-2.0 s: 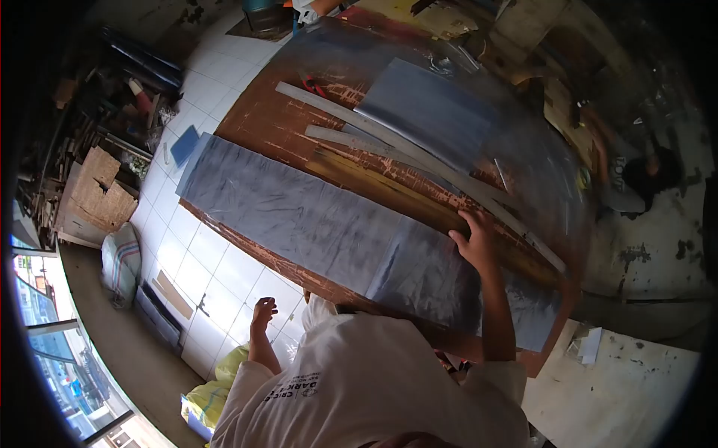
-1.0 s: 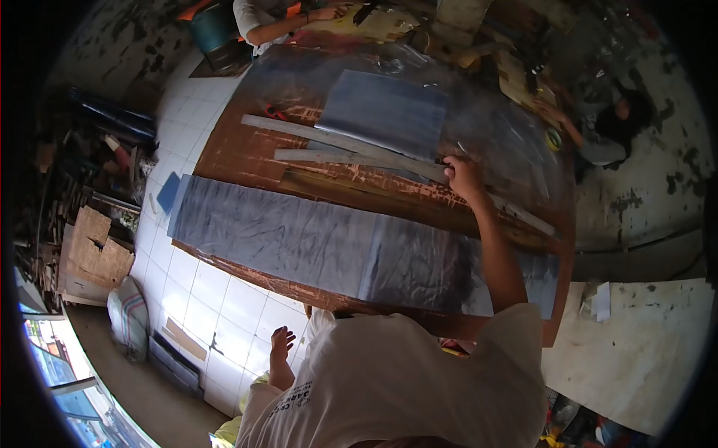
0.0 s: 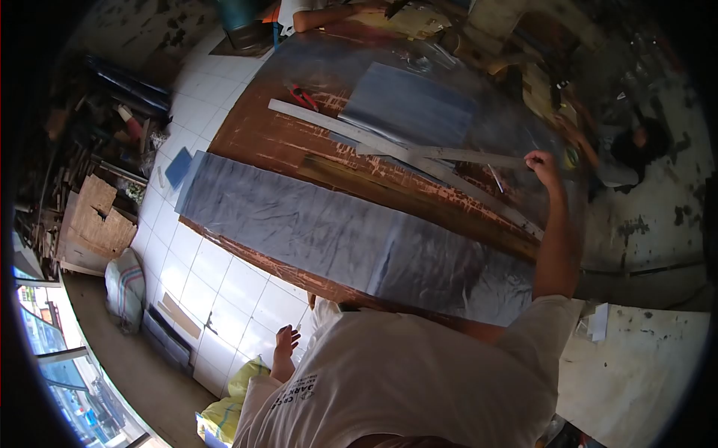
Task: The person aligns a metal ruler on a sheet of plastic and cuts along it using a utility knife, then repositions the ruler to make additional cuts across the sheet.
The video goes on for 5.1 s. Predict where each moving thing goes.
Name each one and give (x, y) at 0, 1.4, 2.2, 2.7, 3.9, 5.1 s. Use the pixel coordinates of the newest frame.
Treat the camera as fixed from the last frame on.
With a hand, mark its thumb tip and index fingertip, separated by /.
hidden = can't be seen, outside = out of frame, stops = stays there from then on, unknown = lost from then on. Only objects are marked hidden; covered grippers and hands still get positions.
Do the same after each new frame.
short steel ruler: (447, 153) (354, 270) (352, 277) (348, 275) (349, 269) (304, 161)
long translucent plastic sheet: (368, 244) (368, 244) (368, 244) (349, 244) (389, 246) (384, 229)
left hand: (289, 324)/(290, 324) (263, 242)/(271, 232) (178, 182)/(169, 182) (186, 172)/(183, 183) (230, 172)/(226, 177) (211, 208)/(222, 181)
right hand: (527, 161)/(526, 159) (449, 301)/(451, 294) (347, 297)/(363, 282) (316, 317)/(329, 313) (318, 316)/(328, 308) (247, 153)/(258, 160)

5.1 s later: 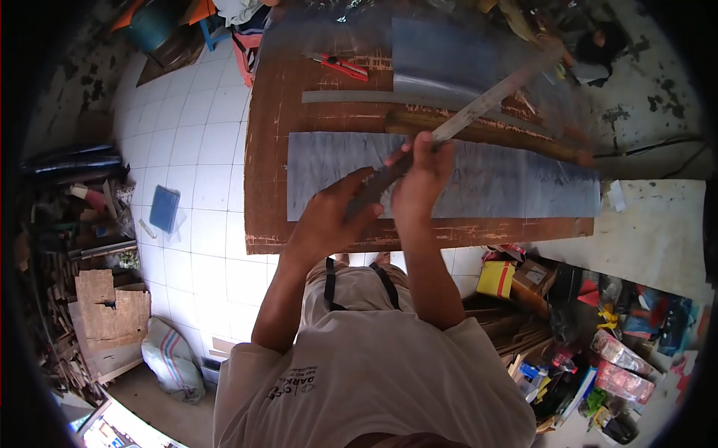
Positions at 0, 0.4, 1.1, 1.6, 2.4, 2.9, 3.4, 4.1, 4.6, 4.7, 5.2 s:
short steel ruler: (451, 127) (299, 150) (300, 221) (316, 249) (303, 250) (297, 253) (295, 250) (291, 249) (293, 247) stops
red utility knife: (339, 65) (339, 65) (343, 40) (300, 152) (298, 162) (302, 167) (300, 169) (297, 169) (298, 165) stops
left hand: (376, 207)/(370, 171) (286, 254)/(284, 250) (300, 300)/(297, 296) (321, 313)/(319, 309) (319, 267)/(300, 254) (308, 241)/(290, 229) (303, 236)/(292, 231) (299, 238)/(289, 232) (301, 236)/(289, 230) stops
right hand: (425, 129)/(422, 135) (369, 71)/(375, 64) (341, 59)/(345, 51) (304, 164)/(305, 153) (299, 175)/(297, 162) (302, 179)/(306, 169) (299, 184)/(303, 174) (296, 185)/(301, 175) (297, 182)/(303, 172) (296, 181)/(303, 173) (297, 180)/(297, 169)

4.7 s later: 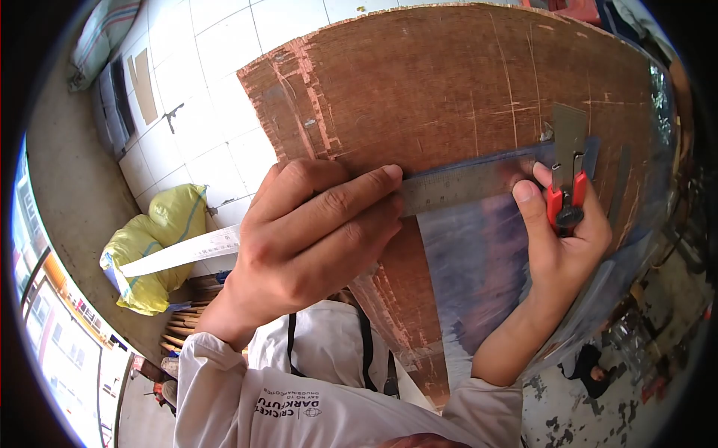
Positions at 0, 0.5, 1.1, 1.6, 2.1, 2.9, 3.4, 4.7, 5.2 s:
short steel ruler: (334, 215) (341, 214) (342, 213) (340, 215) (341, 214) (346, 212) (342, 212) (317, 224) (306, 232)
red utility knife: (567, 193) (570, 187) (570, 184) (566, 187) (566, 187) (562, 190) (561, 191) (551, 183) (547, 182)
left hand: (375, 226)/(388, 204) (386, 225)/(391, 203) (383, 228)/(397, 206) (389, 223)/(398, 204) (387, 220)/(399, 205) (387, 223)/(392, 210) (391, 220)/(384, 212) (493, 168)/(501, 159) (487, 178)/(510, 168)
right hand: (520, 181)/(541, 199) (521, 180)/(538, 168) (520, 176)/(541, 189) (519, 176)/(543, 199) (518, 176)/(543, 196) (516, 179)/(542, 198) (517, 181)/(542, 200) (523, 183)/(550, 203) (527, 183)/(549, 200)

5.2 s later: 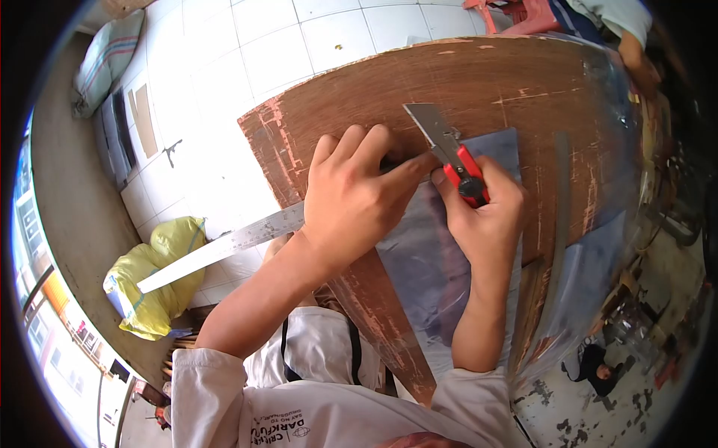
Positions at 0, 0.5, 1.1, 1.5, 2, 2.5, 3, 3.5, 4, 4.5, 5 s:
short steel ruler: (283, 222) (288, 224) (292, 219) (297, 211) (295, 214) (276, 222) (287, 217) (302, 209) (294, 212) (238, 260) (251, 252)
red utility knife: (460, 171) (490, 202) (463, 207) (462, 203) (466, 219) (481, 228) (467, 208) (465, 209) (464, 221) (511, 263) (499, 151)
left hand: (407, 175)/(420, 165) (407, 173)/(428, 162) (409, 177)/(430, 159) (402, 172)/(428, 155) (400, 176)/(428, 157) (408, 175)/(431, 157) (405, 175)/(430, 157) (405, 178)/(432, 154) (406, 178)/(431, 156) (423, 178)/(436, 170) (417, 178)/(389, 150)
right hand: (443, 175)/(464, 184) (474, 231)/(494, 189) (468, 248)/(468, 201) (470, 244)/(463, 200) (480, 266)/(467, 221) (489, 266)/(489, 214) (475, 249)/(470, 193) (468, 251)/(466, 208) (478, 272)/(469, 221) (487, 283)/(521, 248) (447, 173)/(488, 172)

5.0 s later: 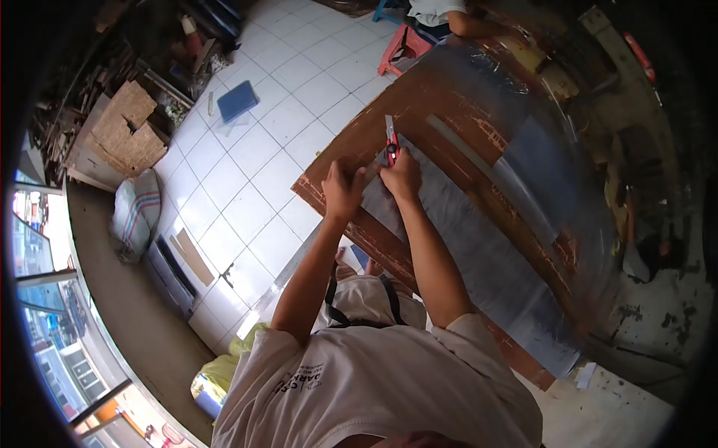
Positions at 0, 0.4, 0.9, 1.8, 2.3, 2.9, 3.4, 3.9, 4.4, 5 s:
short steel ruler: (314, 237) (328, 224) (323, 213) (469, 365) (508, 336) (544, 334) (546, 307) (547, 304) (545, 316) (544, 368)
red utility knife: (392, 146) (392, 146) (445, 312) (442, 408) (477, 393) (527, 364) (526, 350) (528, 353) (530, 364) (544, 385)
long translucent plastic sheet: (485, 258) (485, 258) (485, 258) (485, 258) (485, 258) (483, 275) (473, 270) (455, 266) (444, 266) (481, 269)
left hand: (361, 172)/(347, 168) (314, 251)/(314, 252) (303, 243)/(302, 248) (471, 378)/(473, 373) (509, 369)/(512, 358) (397, 192)/(367, 170) (381, 175)/(357, 159) (350, 145)/(342, 149) (369, 136)/(351, 121) (525, 322)/(532, 313)
right hand: (377, 167)/(396, 157) (377, 168)/(397, 159) (426, 314)/(433, 310) (437, 408)/(447, 400) (473, 388)/(479, 382) (523, 355)/(526, 352) (520, 342)/(523, 338) (522, 348)/(525, 342) (523, 361)/(530, 357) (541, 386)/(548, 379)

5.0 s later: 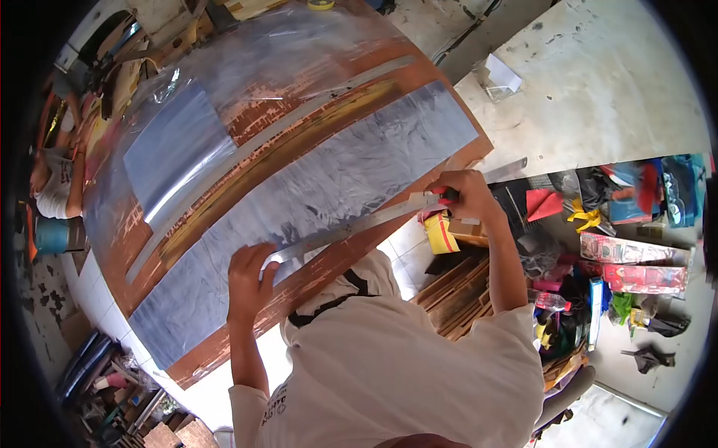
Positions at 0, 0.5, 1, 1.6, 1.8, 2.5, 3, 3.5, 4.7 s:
short steel ruler: (393, 212) (436, 175) (416, 151) (461, 72) (407, 108) (394, 175) (408, 170) stops
red utility knife: (442, 198) (472, 152) (469, 134) (509, 139) (520, 154) (482, 122) stops
left hand: (276, 262)/(270, 244) (319, 239)/(317, 234) (319, 218)/(325, 197) (466, 73)/(460, 91) (400, 127)/(383, 143) (388, 181)/(381, 173) (398, 181)/(395, 173) (397, 188)/(395, 173) (397, 190)/(396, 174)
right hand: (442, 202)/(435, 189) (472, 160)/(467, 149) (466, 144)/(460, 131) (488, 122)/(481, 115) (505, 141)/(501, 139) (476, 126)/(480, 124) (475, 126)/(474, 123) (474, 128)/(473, 124) (474, 132)/(473, 128)

